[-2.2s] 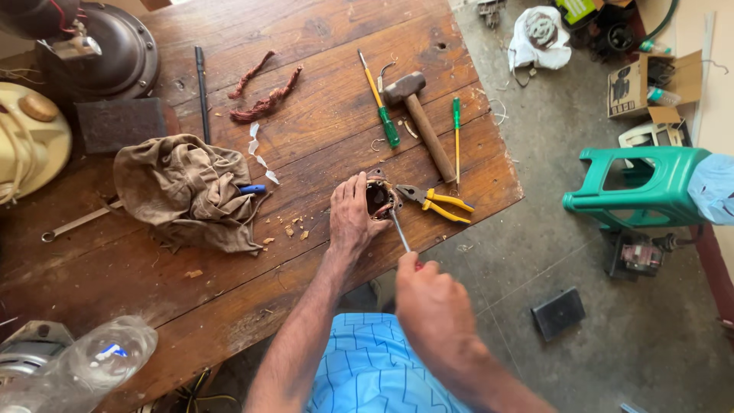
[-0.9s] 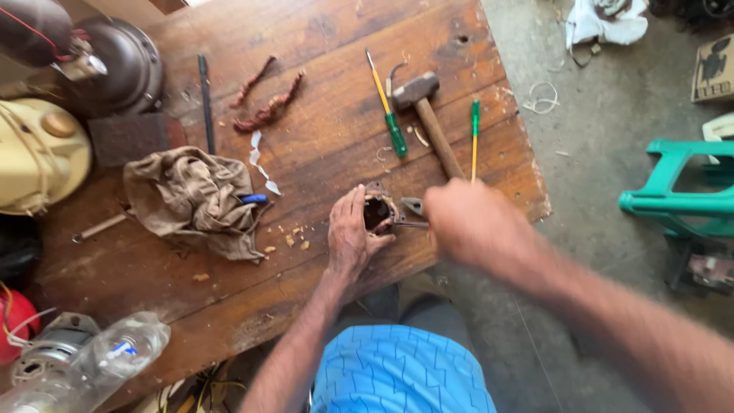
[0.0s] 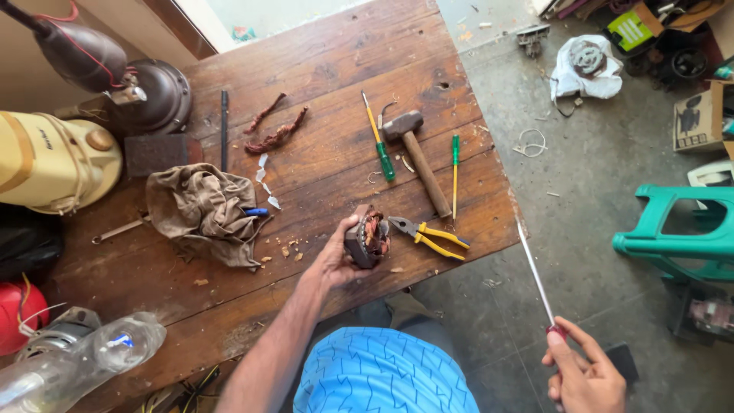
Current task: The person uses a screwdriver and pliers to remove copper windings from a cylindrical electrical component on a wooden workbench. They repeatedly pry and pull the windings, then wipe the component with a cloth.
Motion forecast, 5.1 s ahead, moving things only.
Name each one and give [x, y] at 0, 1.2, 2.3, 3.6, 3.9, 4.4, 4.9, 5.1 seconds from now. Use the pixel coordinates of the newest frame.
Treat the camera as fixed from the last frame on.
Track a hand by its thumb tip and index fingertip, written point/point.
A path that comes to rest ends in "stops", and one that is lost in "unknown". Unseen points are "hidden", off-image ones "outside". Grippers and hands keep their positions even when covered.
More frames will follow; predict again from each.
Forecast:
cylindrical motor stator with copper windings: [368, 236] [338, 235] [350, 228] [352, 229] [346, 227] [347, 224] [379, 218] [379, 219]
red-handled flat screwdriver: [545, 301] [438, 289] [405, 296] [371, 277] [394, 284] [468, 274] [479, 285] [452, 297]
left hand: [353, 219]/[371, 235] [324, 231]/[317, 237] [365, 257]/[326, 202] [349, 254]/[332, 204] [358, 258]/[321, 201] [356, 249]/[329, 199] [387, 246]/[371, 190] [385, 244]/[370, 191]
right hand: [550, 340]/[552, 325] [454, 328]/[458, 306] [420, 326]/[420, 314] [391, 288]/[369, 293] [420, 315]/[405, 310] [472, 312]/[465, 298] [481, 326]/[477, 311] [463, 341]/[468, 318]

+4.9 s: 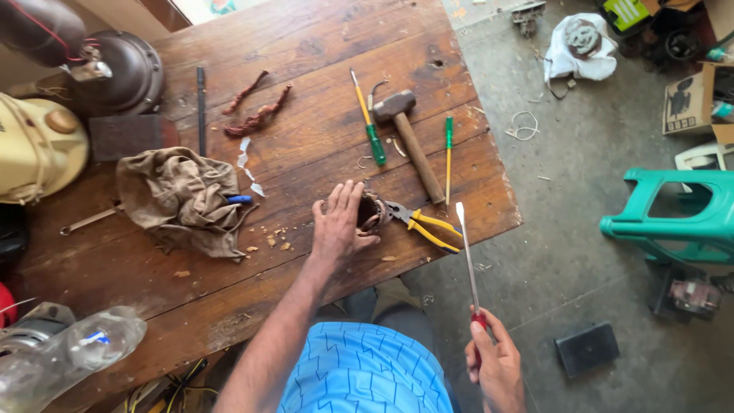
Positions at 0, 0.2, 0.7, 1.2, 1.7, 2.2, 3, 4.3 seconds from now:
cylindrical motor stator with copper windings: [368, 213] [368, 214] [347, 218] [351, 221] [349, 218] [348, 220] [342, 217] [317, 218]
red-handled flat screwdriver: [473, 283] [444, 296] [395, 280] [379, 250] [386, 264] [403, 229] [400, 212] [362, 277]
left hand: [377, 242]/[359, 183] [375, 240]/[358, 185] [356, 243]/[334, 191] [361, 243]/[339, 193] [362, 244]/[329, 190] [358, 246]/[329, 195] [358, 243]/[322, 190] [309, 171]/[303, 184]
right hand: [474, 327]/[469, 310] [455, 342]/[460, 318] [409, 311]/[413, 288] [403, 277]/[402, 270] [414, 308]/[401, 276] [443, 243]/[441, 239] [412, 202]/[449, 204] [371, 303]/[371, 288]

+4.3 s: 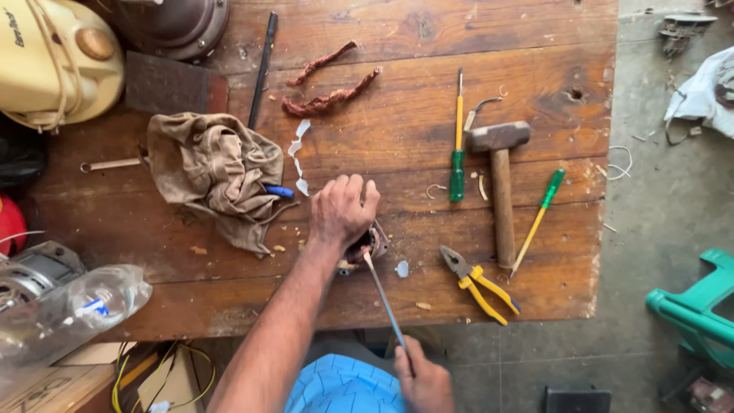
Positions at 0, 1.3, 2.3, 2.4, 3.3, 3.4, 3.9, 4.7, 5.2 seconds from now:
cylindrical motor stator with copper windings: [365, 242] [382, 312] [377, 307] [378, 308] [384, 296] [383, 295] [378, 283] [370, 264] [376, 258]
red-handled flat screwdriver: [392, 318] [387, 399] [388, 347] [382, 340] [440, 247] [436, 216] [432, 176] stops
yellow-handled pliers: [476, 282] [476, 282] [476, 282] [476, 282] [476, 282] [476, 282] [476, 282] [472, 275] [406, 343]
left hand: [372, 184]/[360, 194] [403, 260]/[385, 267] [390, 256]/[372, 267] [394, 254]/[376, 264] [391, 327]/[377, 259] [395, 319]/[387, 267] [408, 261]/[395, 218] [381, 275]/[347, 220] [376, 215]/[365, 199]
right hand: [393, 348]/[398, 329] outside [373, 334]/[383, 341] [368, 328]/[377, 339] [438, 276]/[451, 264] [443, 266]/[458, 243] [408, 217]/[419, 197] [464, 298]/[487, 278] [406, 362]/[397, 360]

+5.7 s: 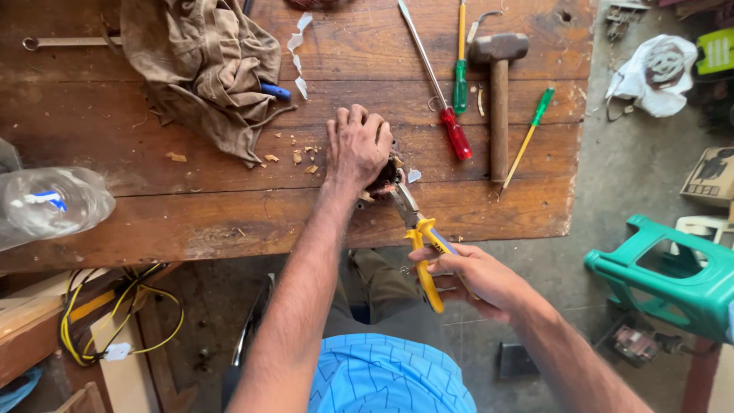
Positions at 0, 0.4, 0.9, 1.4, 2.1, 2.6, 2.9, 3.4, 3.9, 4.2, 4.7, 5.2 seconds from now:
cylindrical motor stator with copper windings: [383, 176] [380, 171] [382, 177] [363, 118] [366, 123] [365, 124] [367, 124] [368, 124] [371, 125] [372, 127] [370, 128] [367, 135]
yellow-handled pliers: [423, 239] [424, 229] [433, 228] [410, 178] [428, 189] [404, 187] [416, 172] [432, 149] [426, 135] [422, 130] [417, 161] [395, 185]
left hand: [390, 122]/[382, 125] [385, 116]/[380, 123] [390, 125]/[378, 138] [371, 63]/[366, 62] [356, 63]/[349, 81] [356, 67]/[348, 82] [359, 64]/[353, 80] [358, 66]/[354, 83] [359, 69]/[355, 87] [356, 70]/[351, 87] [358, 69]/[353, 91] [354, 74]/[349, 99]
right hand: [433, 266]/[414, 260] [444, 260]/[424, 257] [426, 241]/[418, 249] [398, 197]/[389, 195] [422, 221]/[422, 204] [404, 226]/[390, 213] [422, 206]/[407, 201] [440, 178]/[429, 182] [442, 160]/[432, 171] [420, 161]/[431, 167] [419, 199]/[417, 192] [384, 210]/[393, 222]

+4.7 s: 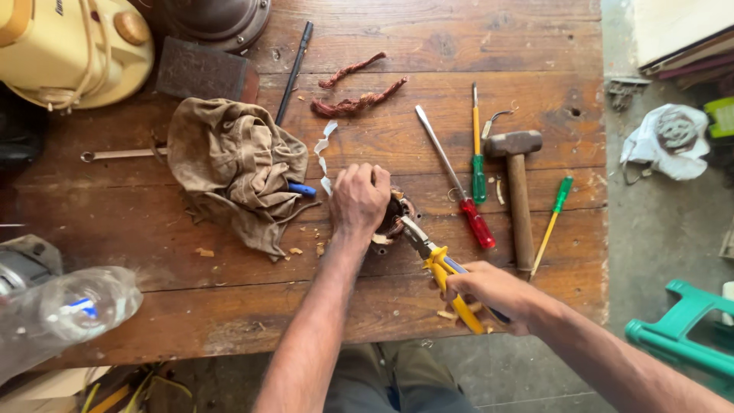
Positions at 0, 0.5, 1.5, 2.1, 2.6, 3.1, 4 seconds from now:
cylindrical motor stator with copper windings: [391, 217] [388, 224] [394, 218] [395, 229] [395, 235] [396, 239] [400, 249]
yellow-handled pliers: [443, 266] [416, 281] [425, 266] [429, 282] [426, 291] [450, 276] [415, 295]
left hand: [379, 165]/[374, 182] [375, 169]/[370, 190] [395, 169]/[376, 180] [407, 182]/[386, 197] [417, 187]/[389, 202] [408, 186]/[388, 197] [393, 200]/[381, 208]
right hand: [445, 296]/[441, 286] [406, 298]/[416, 310] [417, 280]/[429, 276] [432, 309]/[439, 283] [421, 308]/[413, 316] [451, 286]/[455, 288] [403, 308]/[420, 304]

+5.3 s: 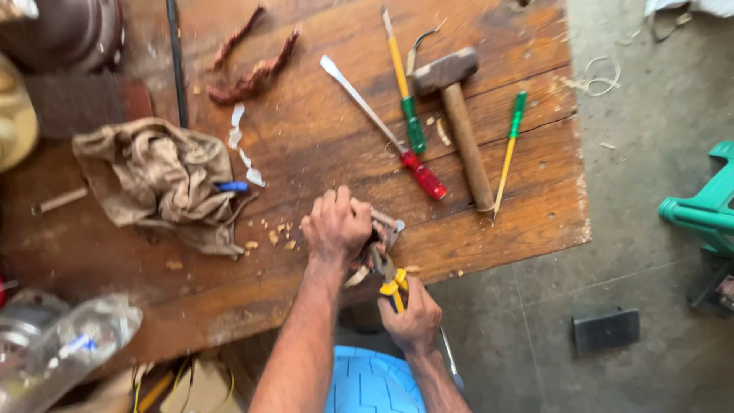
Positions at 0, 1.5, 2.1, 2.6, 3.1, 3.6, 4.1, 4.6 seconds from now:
cylindrical motor stator with copper windings: [374, 242] [410, 265] [407, 269] [360, 250] [336, 220] [342, 220] [358, 222] [355, 224]
yellow-handled pliers: [392, 283] [418, 306] [407, 302] [391, 300] [371, 272] [378, 257] [386, 263] [373, 265]
left hand: [355, 201]/[347, 204] [414, 220]/[399, 219] [411, 221]/[397, 222] [364, 209]/[347, 214] [336, 175]/[322, 178] [340, 178]/[328, 183] [354, 173]/[345, 175] [353, 173]/[343, 177]
right hand: [380, 297]/[398, 280] [407, 318]/[423, 305] [396, 300]/[419, 292] [390, 323]/[391, 308] [371, 302]/[376, 287] [391, 279]/[378, 270] [376, 282]/[385, 286] [362, 286]/[377, 266]

